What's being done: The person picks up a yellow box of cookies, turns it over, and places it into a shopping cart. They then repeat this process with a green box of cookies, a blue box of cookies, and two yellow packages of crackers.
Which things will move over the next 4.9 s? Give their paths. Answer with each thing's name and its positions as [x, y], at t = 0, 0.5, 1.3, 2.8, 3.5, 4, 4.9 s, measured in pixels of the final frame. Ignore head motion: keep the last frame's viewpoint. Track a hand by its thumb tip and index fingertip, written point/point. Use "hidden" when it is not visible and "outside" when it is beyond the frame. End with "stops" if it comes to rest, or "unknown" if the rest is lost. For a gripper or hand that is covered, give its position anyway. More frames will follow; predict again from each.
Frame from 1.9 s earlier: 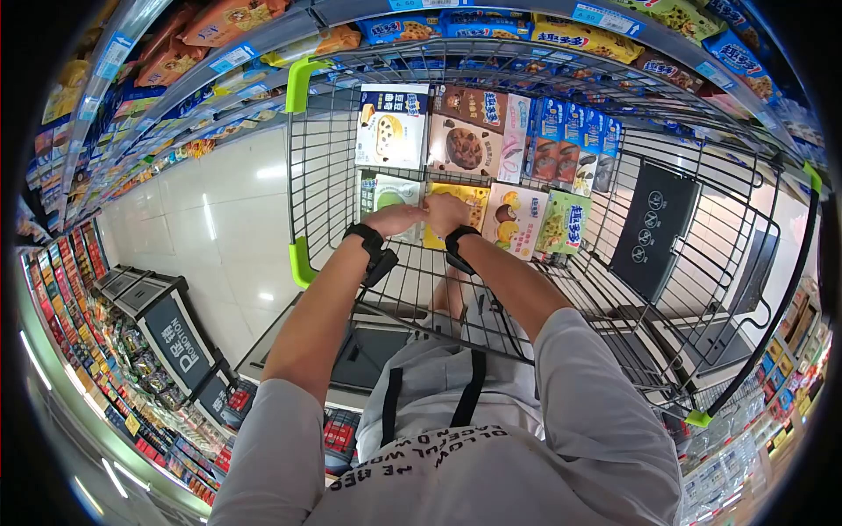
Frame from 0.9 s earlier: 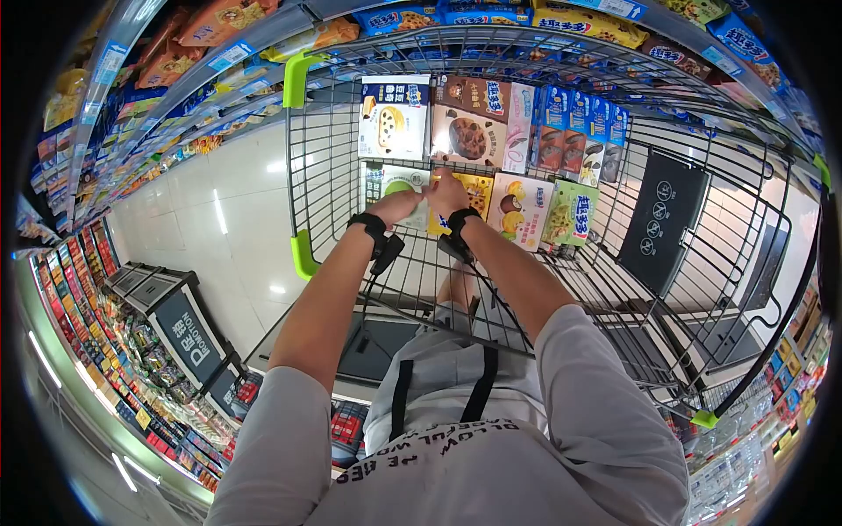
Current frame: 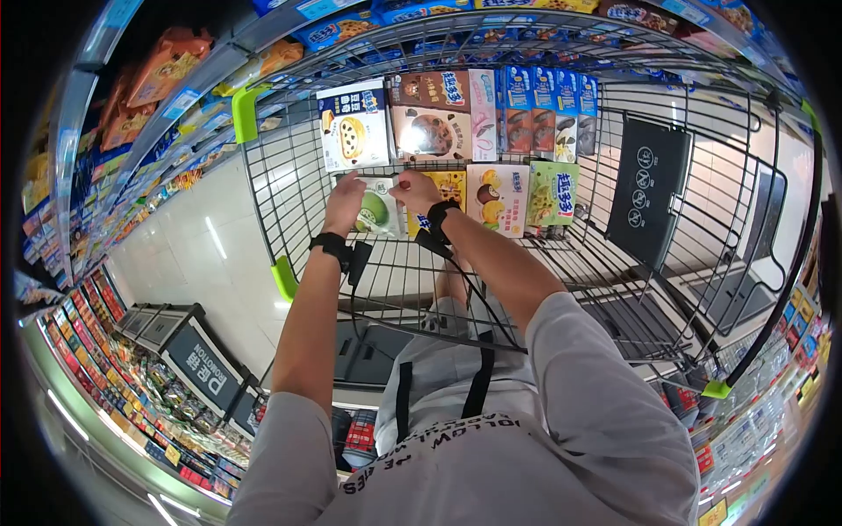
yellow cookie box: [446, 192] [446, 192] [443, 200] [449, 207] [459, 213] [482, 219] [517, 255]
light green cookie box: [553, 193] [553, 193] [551, 192] [571, 208] [587, 208] stops
white and green matcha cookie box: [371, 208] [379, 194] stops
left hand: [362, 181]/[359, 174] [388, 193]/[390, 191] [440, 206]/[428, 206] [455, 204]/[456, 173] [453, 214]/[461, 179] [480, 183]/[485, 151] [504, 204]/[495, 203]
right hand: [388, 190]/[396, 189] [405, 180]/[410, 177] [566, 205]/[557, 206] [561, 236]/[577, 239] [556, 252]/[567, 242] [514, 218]/[508, 191] [527, 283]/[529, 235]

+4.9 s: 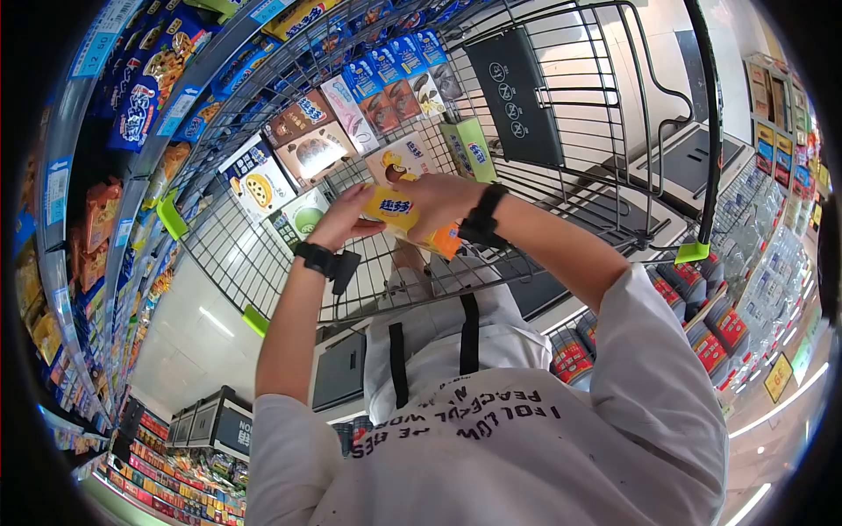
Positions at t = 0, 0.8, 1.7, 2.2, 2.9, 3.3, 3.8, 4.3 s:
yellow cookie box: [410, 218] [456, 169] stops
white and green matcha cookie box: [301, 220] [301, 220] [307, 222] [334, 216] [363, 203] [362, 212] stops
pale pink cookie box with red sides: [401, 162] [409, 173] [414, 178] stops
wire shopping cart with green corners: [421, 158] [421, 158] [421, 158] [421, 158] [421, 158] [421, 158] [419, 128] [420, 146]
left hand: [370, 185]/[373, 186] [393, 183]/[380, 182] [289, 221]/[280, 230] [299, 215]/[297, 215] [333, 214]/[325, 217] [335, 217]/[336, 219] [346, 322]/[340, 296] [341, 324]/[335, 310]
right hand: [412, 239]/[403, 198] [458, 169]/[452, 175] [329, 212]/[335, 194] [347, 205]/[358, 193] [384, 193]/[386, 179] [388, 198]/[393, 197] [497, 270]/[482, 255] [478, 294]/[469, 284]

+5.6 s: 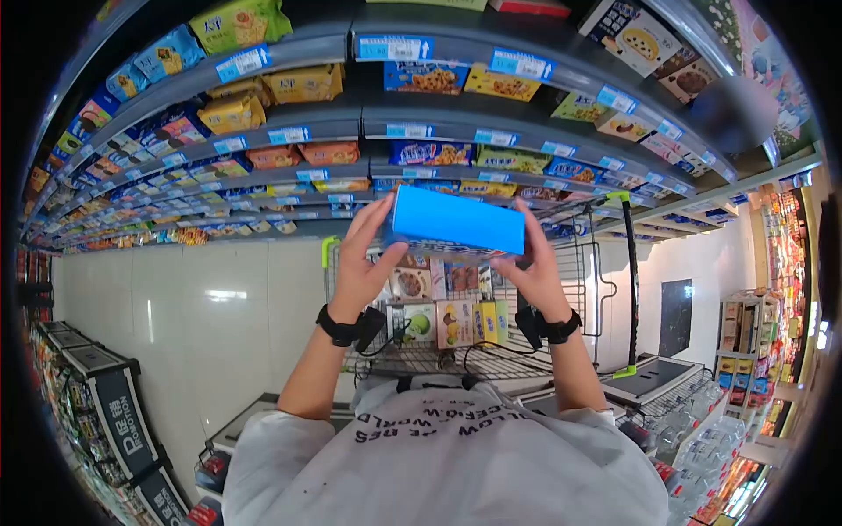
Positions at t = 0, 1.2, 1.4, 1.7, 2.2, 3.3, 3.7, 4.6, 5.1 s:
blue cookie box: [457, 224] [512, 293] [518, 282] [511, 288] [500, 293] [491, 320] [475, 294] [479, 307] [470, 328]
left hand: [403, 241]/[392, 199] [571, 349]/[560, 305] [558, 362]/[552, 330] [545, 369]/[532, 358] [542, 376]/[537, 349] [547, 419]/[544, 366] [497, 377]/[474, 327] [547, 418]/[513, 361] [479, 365]/[467, 330]
right hand: [495, 256]/[518, 204] [611, 362]/[625, 323] [637, 358]/[625, 327] [623, 356]/[603, 334] [604, 352]/[586, 328] [578, 341]/[557, 328] [598, 346]/[585, 333] [575, 367]/[583, 324] [590, 379]/[582, 353]

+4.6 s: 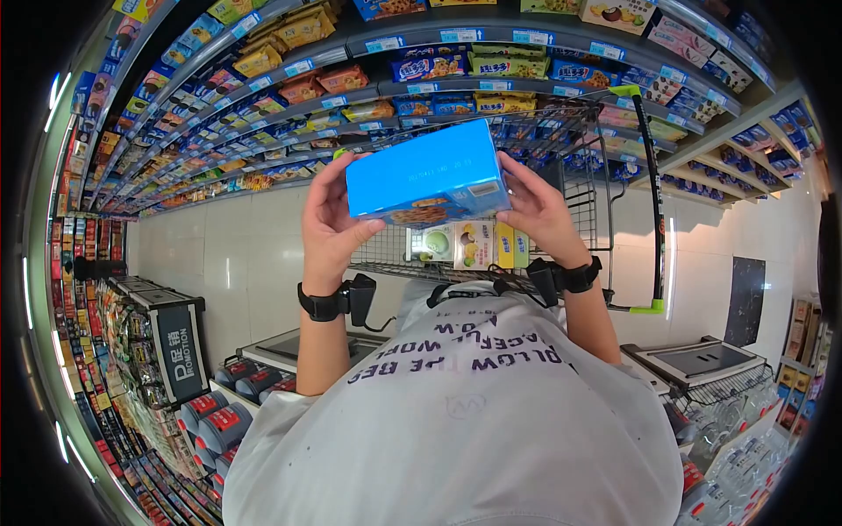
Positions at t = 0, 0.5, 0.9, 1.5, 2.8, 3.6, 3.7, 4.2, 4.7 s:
pale pink cookie box with red sides: [474, 245] [474, 245] [474, 245] [474, 245] [470, 252] [473, 246] [472, 243] [459, 235] [454, 228]
blue cookie box: [426, 175] [428, 207] [441, 191] [426, 195] [497, 240] [505, 238] [503, 236] [491, 232] [491, 241]
left hand: [388, 228]/[344, 148] [351, 180]/[360, 159] [354, 194]/[383, 197] [354, 195]/[375, 201] [486, 223]/[492, 223] [471, 222]/[477, 219] [462, 223]/[471, 220] [448, 214]/[458, 212] [445, 216]/[460, 213]
right hand: [501, 220]/[499, 157] [505, 225]/[488, 184] [502, 193]/[495, 160] [502, 184]/[492, 189] [493, 244]/[516, 242] [501, 243]/[524, 244] [500, 243]/[525, 241] [484, 239]/[499, 236] [452, 242]/[464, 235]

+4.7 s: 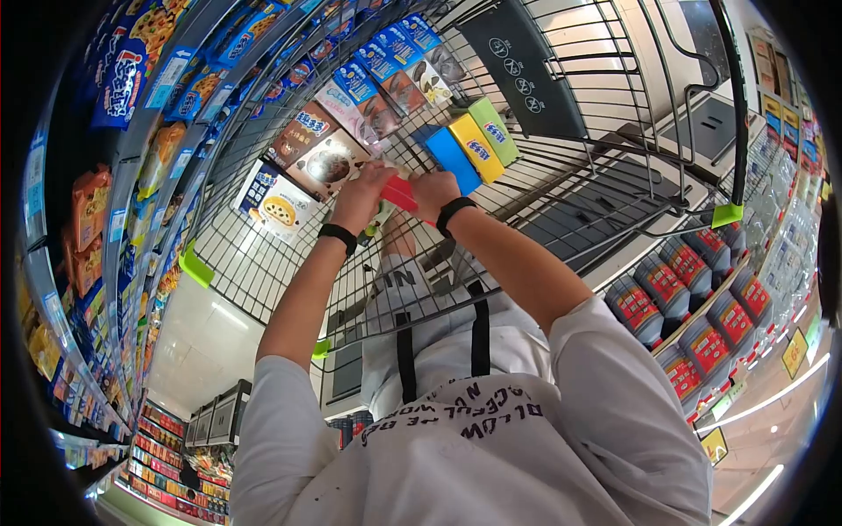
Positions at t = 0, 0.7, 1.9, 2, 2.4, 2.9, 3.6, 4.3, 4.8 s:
white and green matcha cookie box: [374, 218] [374, 218] [372, 210] [375, 210] [383, 209] [409, 168] [293, 260] stops
pale pink cookie box with red sides: [400, 193] [428, 167] stops
wire shopping cart with green corners: [434, 164] [434, 164] [434, 164] [434, 164] [434, 164] [434, 164] [434, 164] [414, 149] [373, 163]
left hand: [376, 191]/[393, 173] [408, 158]/[421, 166] [323, 220]/[329, 225] [325, 221]/[327, 225] [357, 223]/[356, 217] [397, 207]/[394, 197] [337, 210]/[347, 219] [377, 341]/[355, 323] [357, 346]/[338, 328]
right hand: [412, 212]/[418, 186] [444, 192]/[455, 189] [356, 195]/[373, 170] [372, 202]/[382, 174] [389, 234]/[394, 225] [396, 205]/[412, 192] [438, 230]/[446, 217] [537, 284]/[539, 263] [507, 303]/[512, 284]

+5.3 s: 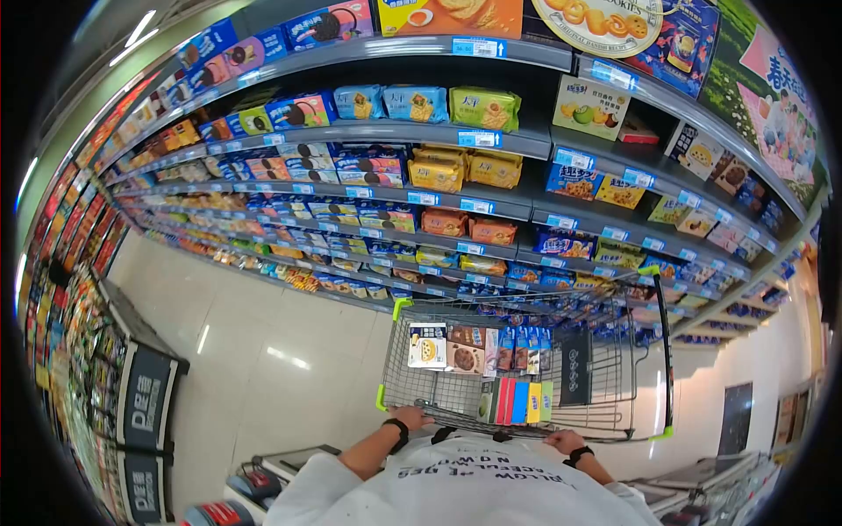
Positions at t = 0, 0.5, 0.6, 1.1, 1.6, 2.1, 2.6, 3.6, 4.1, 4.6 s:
two yellow cracker packages: [437, 170] [437, 170] [437, 170] [437, 170] [443, 170] [442, 172] [430, 173] [460, 327] [459, 327] [469, 311]
wire shopping cart with green corners: [516, 364] [485, 358] [463, 345] stops
left hand: [434, 423]/[422, 418] [388, 401]/[380, 397] [383, 399]/[375, 393] [406, 189]/[407, 182] [435, 168]/[436, 147] [423, 180]/[425, 151] [411, 182]/[409, 149] [443, 351]/[420, 293] [439, 362]/[414, 300] [445, 343]/[437, 270]
right hand: [542, 441]/[544, 440] [499, 432]/[504, 431] [497, 416]/[499, 416] [455, 194]/[457, 178] [445, 178]/[457, 158] [446, 183]/[457, 156] [436, 186]/[452, 157] [477, 361]/[492, 326] [474, 371]/[491, 327] [484, 359]/[534, 295]

